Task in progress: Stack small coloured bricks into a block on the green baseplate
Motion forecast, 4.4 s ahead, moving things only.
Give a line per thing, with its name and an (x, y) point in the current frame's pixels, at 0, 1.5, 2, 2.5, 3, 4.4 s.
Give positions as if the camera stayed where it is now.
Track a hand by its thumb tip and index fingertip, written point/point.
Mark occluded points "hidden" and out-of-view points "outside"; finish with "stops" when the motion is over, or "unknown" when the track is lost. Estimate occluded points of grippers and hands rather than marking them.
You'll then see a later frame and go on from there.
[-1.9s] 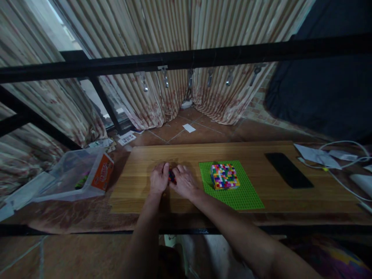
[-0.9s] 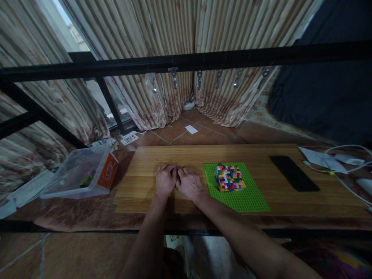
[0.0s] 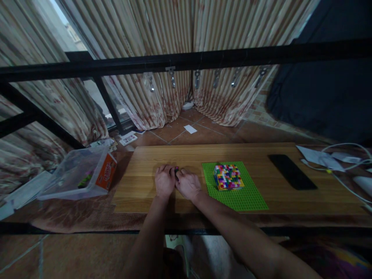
handful of small coloured bricks: hidden hidden (185, 167) (180, 176) (194, 175) (204, 177)
left hand: (173, 168)/(174, 170) (159, 162)/(165, 163) (169, 164)/(178, 161) (175, 165)/(178, 162) (188, 163)/(194, 162) (200, 165)/(207, 163)

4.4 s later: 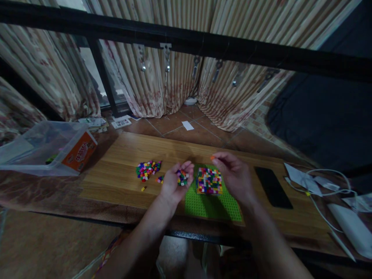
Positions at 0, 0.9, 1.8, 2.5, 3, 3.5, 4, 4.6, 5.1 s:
handful of small coloured bricks: (183, 177) hidden hidden hidden (189, 177) (189, 175) (190, 180) hidden hidden
left hand: (182, 164)/(189, 163) (200, 175)/(198, 177) (210, 176)/(199, 177) (207, 177)/(198, 178) (188, 164)/(193, 163) (188, 163)/(195, 163) (194, 171)/(195, 173) (203, 177)/(199, 180) (202, 176)/(202, 179)
right hand: (212, 161)/(210, 161) (207, 176)/(205, 178) (208, 173)/(210, 168) (206, 174)/(208, 169) (204, 177)/(199, 177) (195, 182)/(192, 181) (211, 174)/(209, 174) (207, 179)/(197, 171) (208, 178)/(200, 171)

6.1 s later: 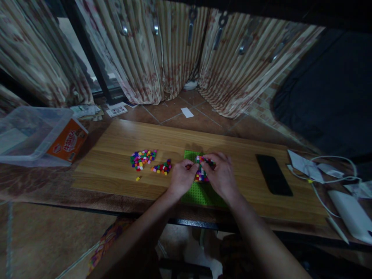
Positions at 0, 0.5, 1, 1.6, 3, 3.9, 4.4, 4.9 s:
small pale pink brick: hidden hidden hidden (188, 174) (198, 159) hidden hidden hidden
small green brick: hidden hidden hidden hidden hidden hidden (192, 168) (200, 165)
left hand: (197, 164)/(197, 171) (197, 164)/(197, 170) (191, 158)/(194, 165) (180, 151)/(191, 153) (201, 165)/(195, 168) (181, 152)/(190, 157) (184, 153)/(197, 157) (200, 163)/(196, 169)
right hand: (203, 162)/(201, 159) (202, 164)/(202, 159) (202, 162)/(201, 159) (187, 176)/(185, 176) (202, 163)/(201, 161) (203, 160)/(202, 158) (192, 171)/(187, 164) (197, 167)/(195, 167)

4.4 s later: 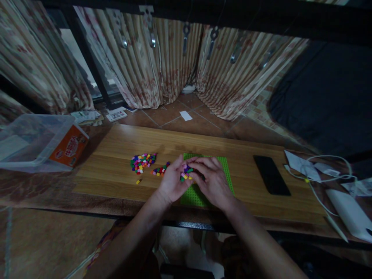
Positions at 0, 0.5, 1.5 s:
small green brick: (191, 170) (198, 167) hidden
left hand: (183, 156)/(195, 159) (198, 165)/(195, 171) (191, 171)/(189, 174)
right hand: (190, 173)/(186, 167) (195, 169)/(194, 169) (205, 169)/(200, 167)

